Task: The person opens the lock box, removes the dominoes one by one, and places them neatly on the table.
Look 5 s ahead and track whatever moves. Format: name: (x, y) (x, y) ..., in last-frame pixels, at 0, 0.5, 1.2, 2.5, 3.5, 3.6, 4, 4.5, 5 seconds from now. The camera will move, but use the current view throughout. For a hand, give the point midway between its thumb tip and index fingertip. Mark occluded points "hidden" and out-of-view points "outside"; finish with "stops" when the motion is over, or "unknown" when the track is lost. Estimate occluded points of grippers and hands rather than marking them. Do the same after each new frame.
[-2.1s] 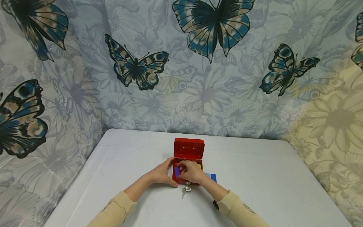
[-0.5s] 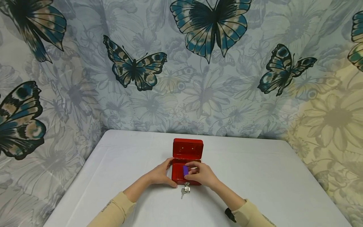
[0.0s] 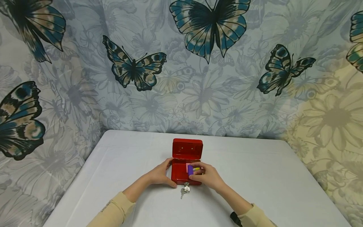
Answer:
purple domino: (191, 170) (195, 170) (205, 172) (217, 179) stops
right hand: (195, 172) (200, 171) (209, 173) (223, 181) stops

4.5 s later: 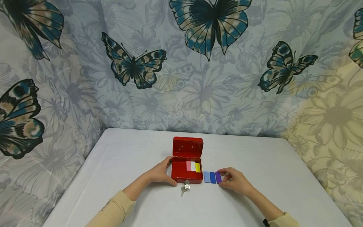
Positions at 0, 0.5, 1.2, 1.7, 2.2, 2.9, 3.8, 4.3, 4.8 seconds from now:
right hand: (224, 179) (224, 179) (225, 179) (225, 176) (224, 174) (218, 169) (205, 164) (200, 164) (197, 165)

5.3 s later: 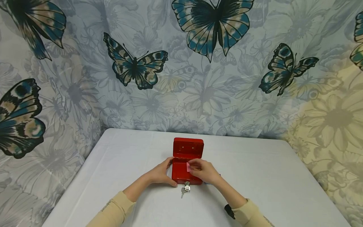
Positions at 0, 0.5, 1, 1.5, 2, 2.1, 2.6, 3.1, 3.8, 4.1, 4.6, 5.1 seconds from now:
pink domino: (188, 167) (188, 167) (186, 169) (185, 168) (184, 169) (184, 169) (181, 170) (179, 171) stops
right hand: (194, 168) (192, 169) (189, 170) (191, 170) (190, 169) (190, 170) (187, 172) (185, 172) stops

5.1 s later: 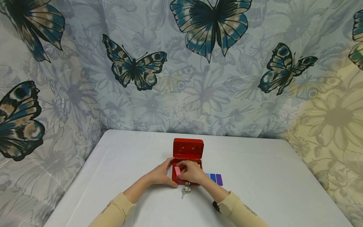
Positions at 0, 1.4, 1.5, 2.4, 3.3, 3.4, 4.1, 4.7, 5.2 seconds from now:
pink domino: (178, 171) (187, 169) (187, 168) (199, 172) (214, 175) (215, 175) (223, 176) (227, 178) (226, 179)
right hand: (182, 173) (191, 170) (192, 170) (204, 173) (218, 176) (219, 176) (228, 177) (232, 180) (231, 181)

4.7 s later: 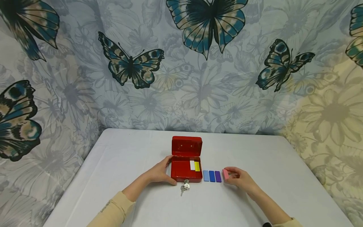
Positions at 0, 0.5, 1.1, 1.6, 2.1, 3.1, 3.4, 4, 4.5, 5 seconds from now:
right hand: (230, 176) (229, 178) (229, 178) (228, 178) (228, 178) (231, 172) (231, 170) (225, 168) (219, 166) (212, 163)

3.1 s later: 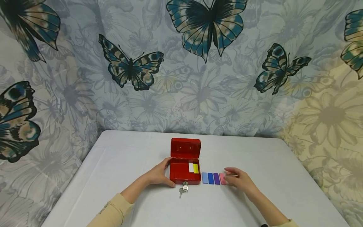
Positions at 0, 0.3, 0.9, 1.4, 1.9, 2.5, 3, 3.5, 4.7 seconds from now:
right hand: (230, 174) (229, 172) (224, 170) (218, 168) (210, 165) (203, 165) (198, 166) (194, 167) (191, 170)

